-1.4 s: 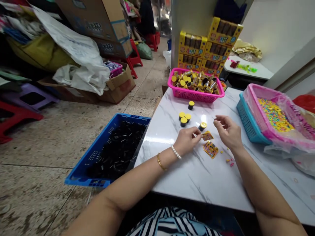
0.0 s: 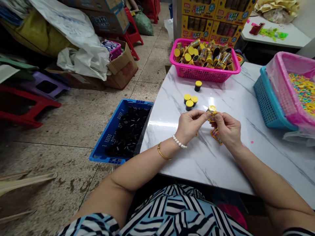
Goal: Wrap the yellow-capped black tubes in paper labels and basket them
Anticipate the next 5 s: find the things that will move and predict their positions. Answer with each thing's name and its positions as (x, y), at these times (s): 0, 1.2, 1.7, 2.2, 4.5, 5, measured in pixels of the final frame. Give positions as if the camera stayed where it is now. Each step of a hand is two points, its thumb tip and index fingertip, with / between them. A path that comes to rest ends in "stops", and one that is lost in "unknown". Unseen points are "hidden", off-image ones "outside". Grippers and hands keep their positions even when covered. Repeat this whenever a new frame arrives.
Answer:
yellow-capped black tube: (212, 109) (212, 110) (217, 109) (218, 112) hidden hidden
yellow printed label: (212, 118) (209, 116) (205, 111) (209, 115) hidden hidden
left hand: (214, 111)/(209, 116) (209, 114)/(205, 116) (206, 109)/(202, 110) (210, 113)/(206, 115) (203, 108)/(202, 111) (210, 114)/(206, 118)
right hand: (216, 114)/(211, 119) (213, 112)/(211, 104) (224, 107)/(221, 106) (222, 109)/(222, 109) unknown

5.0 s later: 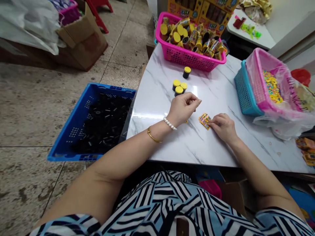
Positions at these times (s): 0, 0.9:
left hand: (201, 101)/(197, 105) (202, 107)/(199, 111)

